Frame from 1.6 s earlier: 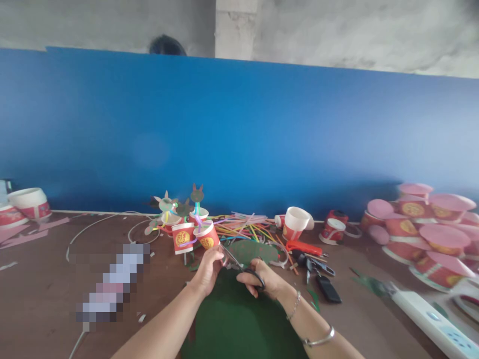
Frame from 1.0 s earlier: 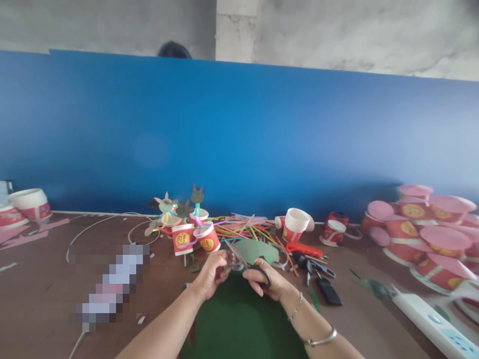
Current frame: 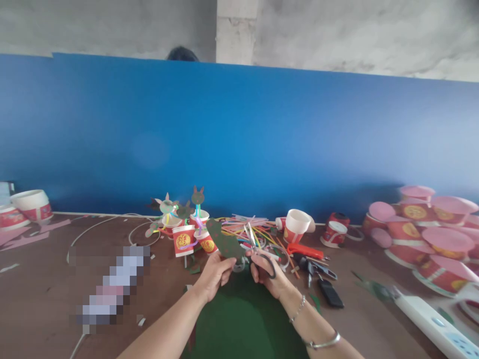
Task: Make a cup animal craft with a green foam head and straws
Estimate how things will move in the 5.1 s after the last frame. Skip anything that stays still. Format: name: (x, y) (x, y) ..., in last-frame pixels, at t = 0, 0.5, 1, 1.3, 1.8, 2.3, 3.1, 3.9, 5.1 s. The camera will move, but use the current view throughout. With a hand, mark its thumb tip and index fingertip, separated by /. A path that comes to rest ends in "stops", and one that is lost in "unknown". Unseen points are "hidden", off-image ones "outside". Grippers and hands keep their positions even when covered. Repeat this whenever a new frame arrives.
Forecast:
black-handled scissors: (257, 255) (240, 268) (241, 264) stops
small green foam cutout: (225, 241) (208, 241) (213, 243) (214, 244) stops
left hand: (237, 259)/(233, 260) (229, 248)/(229, 258) (227, 248)/(223, 267) (231, 250)/(228, 268) (233, 249)/(230, 267) (233, 250)/(230, 266) (233, 251)/(230, 262) (233, 251)/(231, 260) (232, 250)/(230, 256)
right hand: (251, 257)/(246, 259) (229, 277)/(232, 276) (230, 274)/(234, 275) (230, 274)/(233, 274) (232, 270)/(234, 272) (232, 270)/(235, 272) (233, 269)/(234, 271) (233, 268)/(235, 271) (233, 269)/(238, 274)

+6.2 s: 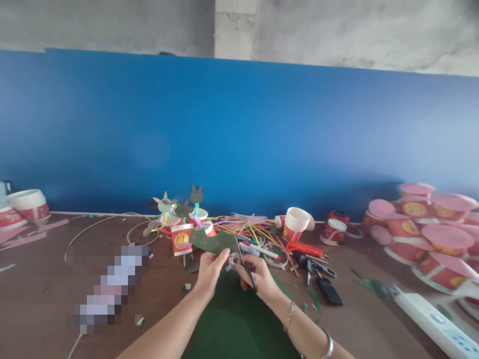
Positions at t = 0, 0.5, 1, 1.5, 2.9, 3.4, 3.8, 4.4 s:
black-handled scissors: (242, 260) (242, 261) (241, 261) (246, 259) (257, 254) (244, 257) (239, 266) (239, 264)
small green foam cutout: (214, 241) (214, 239) (214, 237) (217, 237) (248, 242) (223, 225) (228, 227) (233, 230)
left hand: (230, 249)/(229, 266) (227, 248)/(224, 261) (224, 245)/(219, 261) (225, 250)/(225, 254) (234, 255)/(233, 260) (221, 245)/(218, 253) (223, 246)/(223, 253) (226, 249)/(227, 250)
right hand: (233, 267)/(237, 272) (232, 267)/(238, 273) (232, 266)/(237, 272) (237, 260)/(240, 267) (248, 250)/(250, 256) (238, 260)/(238, 267) (230, 275)/(233, 278) (230, 274)/(235, 278)

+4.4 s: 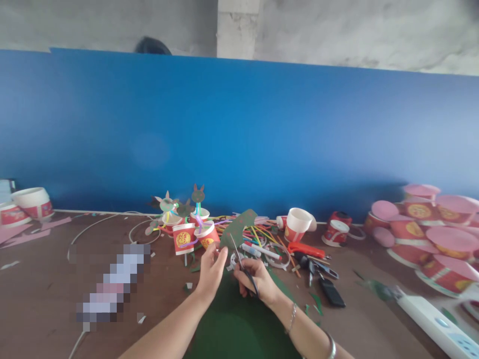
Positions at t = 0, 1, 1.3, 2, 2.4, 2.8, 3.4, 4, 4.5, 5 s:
small green foam cutout: (235, 230) (239, 232) (239, 233) (243, 238) (244, 238) (244, 238) (245, 241) (247, 244) stops
left hand: (227, 248)/(229, 250) (226, 248)/(226, 254) (226, 248)/(226, 254) (225, 247)/(225, 254) (226, 247)/(225, 254) (225, 247)/(224, 256) (227, 249)/(225, 257) stops

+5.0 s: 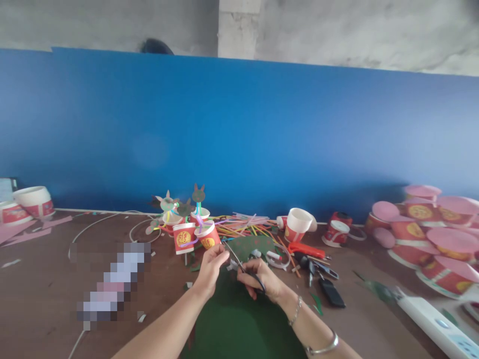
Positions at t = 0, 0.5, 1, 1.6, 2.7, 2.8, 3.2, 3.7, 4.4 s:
small green foam cutout: (249, 246) (251, 250) (253, 253) (253, 255) (254, 255) (254, 254) (254, 252) (250, 250) (250, 250)
right hand: (235, 277)/(241, 284) (237, 277)/(237, 275) (238, 279)/(238, 279) (239, 279)/(237, 279) (241, 276)/(258, 295) (240, 275)/(256, 292) (240, 277)/(248, 280) (238, 278)/(241, 269) (237, 279)/(242, 272)

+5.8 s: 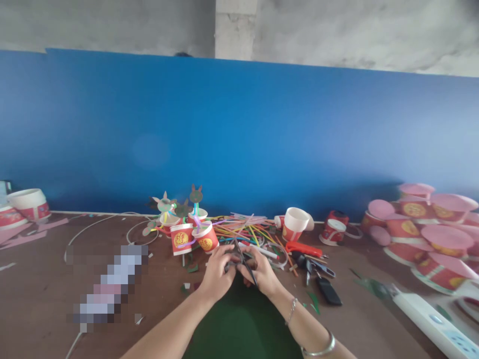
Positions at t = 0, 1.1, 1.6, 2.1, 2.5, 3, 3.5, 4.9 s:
black-handled scissors: (244, 261) (242, 281) (253, 254) (244, 261) (243, 257) (252, 254) stops
small green foam cutout: (238, 253) (243, 245) (225, 245) (213, 241) (221, 241) (233, 242) stops
left hand: (232, 267)/(241, 263) (235, 255)/(235, 245) (232, 252)/(231, 258) (223, 244)/(226, 252) (227, 246)/(233, 256) (241, 262)/(242, 261) (231, 250)/(231, 261) (235, 252)/(232, 265)
right hand: (236, 266)/(240, 254) (235, 279)/(234, 267) (243, 256)/(246, 258) (234, 264)/(236, 266) (233, 265)/(235, 266) (242, 257)/(245, 263) (239, 260)/(240, 264) (242, 257)/(243, 262)

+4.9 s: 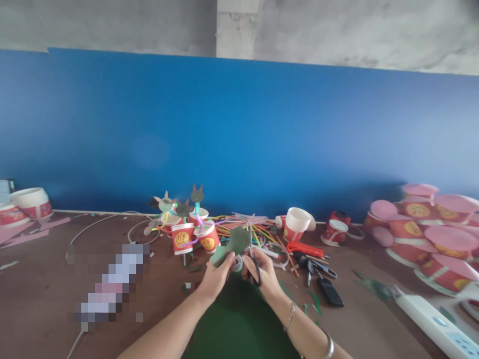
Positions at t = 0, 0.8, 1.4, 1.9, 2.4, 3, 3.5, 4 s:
black-handled scissors: (251, 253) (246, 259) (245, 259) stops
small green foam cutout: (233, 244) (223, 249) (222, 250) (218, 253) (217, 253) (217, 251) (216, 249) (216, 246)
right hand: (243, 257)/(245, 262) (236, 263)/(239, 267) (237, 262)/(238, 267) (233, 266)/(235, 268) stops

